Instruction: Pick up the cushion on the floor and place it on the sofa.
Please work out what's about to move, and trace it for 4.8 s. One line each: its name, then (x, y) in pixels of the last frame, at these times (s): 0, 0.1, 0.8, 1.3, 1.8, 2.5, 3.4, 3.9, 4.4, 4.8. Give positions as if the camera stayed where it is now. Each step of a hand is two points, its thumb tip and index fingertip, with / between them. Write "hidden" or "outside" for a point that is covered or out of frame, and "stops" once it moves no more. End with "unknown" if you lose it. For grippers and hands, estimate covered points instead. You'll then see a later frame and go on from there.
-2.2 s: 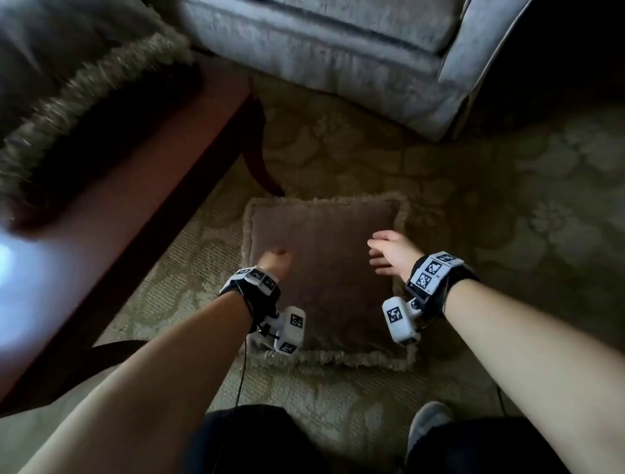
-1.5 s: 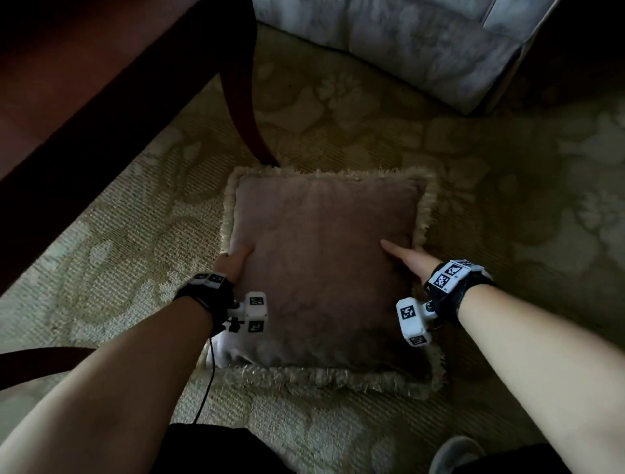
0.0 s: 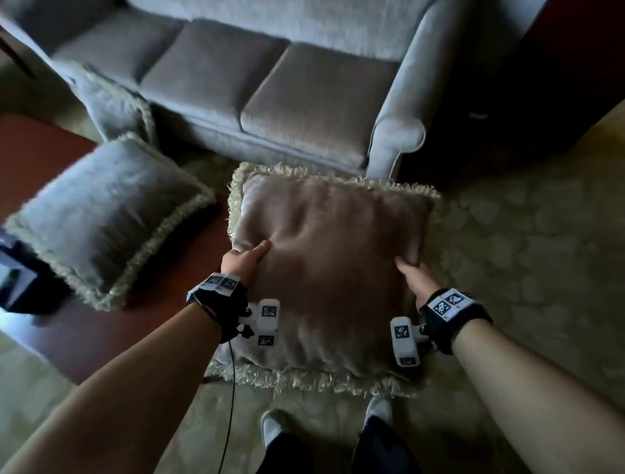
fringed taupe velvet cushion: (327, 279) (335, 252) (361, 18) outside outside outside outside outside (355, 4) outside
left hand: (270, 239)/(257, 252) (268, 200)/(251, 215) outside outside outside outside outside outside outside outside
right hand: (392, 252)/(401, 259) (411, 226)/(417, 235) (471, 20)/(453, 66) outside outside outside outside outside outside/(400, 12) outside

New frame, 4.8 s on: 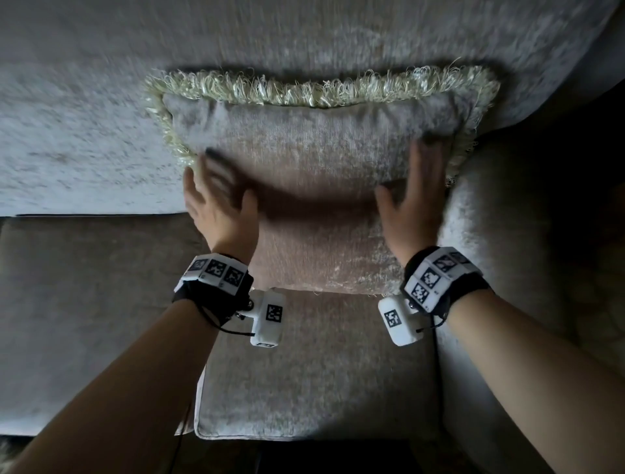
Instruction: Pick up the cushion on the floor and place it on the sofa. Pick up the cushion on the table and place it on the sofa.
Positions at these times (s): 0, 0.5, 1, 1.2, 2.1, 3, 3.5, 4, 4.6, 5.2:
fringed taupe velvet cushion: (322, 186) (320, 183) (318, 187) (318, 187) (321, 185) (334, 176) stops
left hand: (248, 193)/(199, 157) (247, 177)/(215, 141) (242, 270)/(213, 244) (269, 280)/(248, 244) (269, 301)/(255, 283) (53, 357)/(43, 333) unknown
right hand: (382, 184)/(420, 139) (384, 181)/(409, 139) (391, 278)/(411, 243) (361, 291)/(361, 253) (376, 316)/(393, 275) (201, 329)/(208, 266) outside unknown

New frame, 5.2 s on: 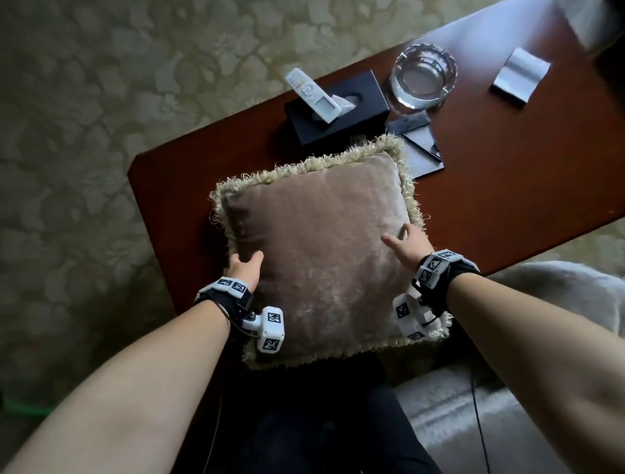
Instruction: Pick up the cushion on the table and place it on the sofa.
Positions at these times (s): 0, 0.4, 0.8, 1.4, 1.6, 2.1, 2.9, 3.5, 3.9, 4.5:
fringed mottled taupe velvet cushion: (322, 252) (321, 251) (320, 253) (324, 264) (333, 252) (476, 198) outside outside outside outside
left hand: (259, 252)/(237, 255) (273, 244)/(242, 255) (276, 242)/(256, 261) (272, 244)/(254, 260) (276, 221)/(249, 235) (473, 49)/(376, 71) unknown
right hand: (379, 234)/(396, 238) (375, 230)/(404, 221) (379, 228)/(395, 229) (387, 242)/(399, 250) (413, 245)/(420, 255) outside outside outside outside outside

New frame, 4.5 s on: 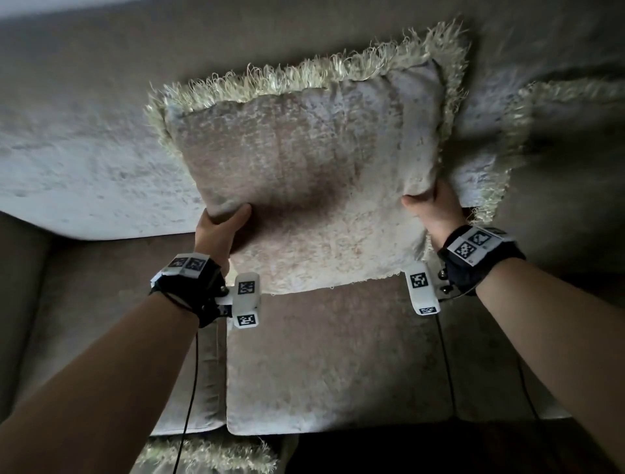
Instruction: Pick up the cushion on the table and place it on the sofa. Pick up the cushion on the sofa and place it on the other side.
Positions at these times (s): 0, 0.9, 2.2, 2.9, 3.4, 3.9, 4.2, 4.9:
fringed mottled taupe velvet cushion: (314, 181) (326, 193) (330, 190) (328, 188) (330, 190) (337, 188) stops
left hand: (252, 209)/(238, 204) (271, 210)/(254, 216) (280, 238)/(267, 211) (274, 283)/(256, 257) (283, 295)/(257, 274) (274, 319)/(262, 310) (265, 329)/(258, 323) outside
right hand: (400, 202)/(412, 185) (396, 215)/(419, 204) (383, 230)/(385, 198) (384, 284)/(404, 254) (383, 305)/(393, 268) (365, 313)/(370, 292) (345, 320)/(343, 298) (193, 425)/(182, 398)

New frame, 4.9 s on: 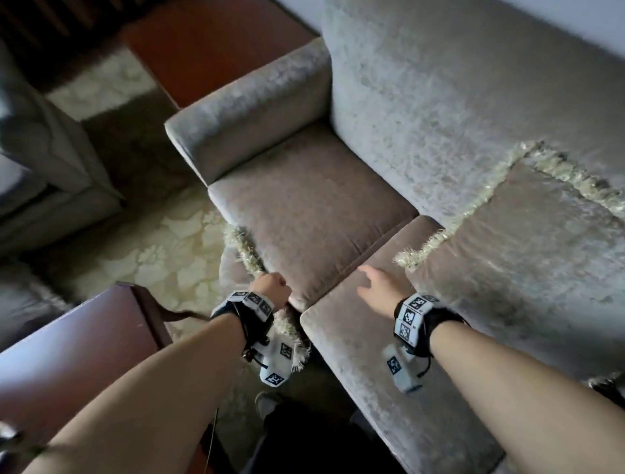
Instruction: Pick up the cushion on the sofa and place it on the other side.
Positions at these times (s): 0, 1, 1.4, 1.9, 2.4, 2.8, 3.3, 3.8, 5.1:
fringed taupe cushion with loose thread: (249, 283) (249, 283) (240, 293) (238, 294) (210, 284) (198, 269) (117, 200) (127, 89) (333, 39)
left hand: (284, 286)/(285, 286) (200, 310)/(206, 309) (217, 323)/(222, 323) (209, 324)/(210, 323) (175, 288)/(159, 258) (161, 266)/(151, 257) (44, 188)/(46, 182) (3, 37)/(11, 30) outside
right hand: (359, 286)/(358, 267) (244, 293)/(252, 275) (234, 306)/(267, 287) (242, 293)/(248, 285) (225, 281)/(228, 275) (214, 264)/(216, 256) (162, 185)/(165, 161) (192, 14)/outside (374, 27)/(399, 59)

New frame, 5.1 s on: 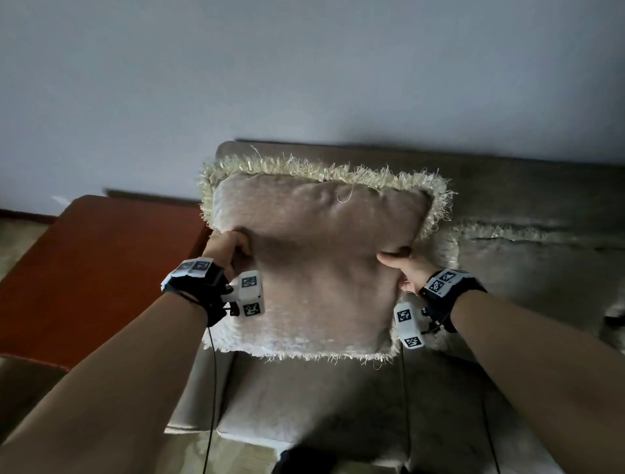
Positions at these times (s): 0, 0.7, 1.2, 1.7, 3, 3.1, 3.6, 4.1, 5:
fringed taupe cushion with loose thread: (317, 262) (330, 253) (330, 263) (329, 259) (329, 259) (329, 259) (329, 254) (327, 257) (320, 264)
left hand: (244, 255)/(248, 245) (282, 243)/(275, 237) (289, 252)/(278, 245) (282, 252)/(265, 237) (272, 300)/(262, 285) (272, 304)/(260, 287) (287, 314)/(277, 300) (291, 326)/(275, 301) (262, 325)/(256, 319)
right hand: (371, 254)/(381, 249) (374, 258)/(384, 252) (368, 267)/(379, 265) (361, 265)/(375, 252) (361, 319)/(370, 295) (362, 329)/(378, 305) (352, 349)/(366, 322) (340, 352)/(352, 329) (306, 320)/(314, 304)

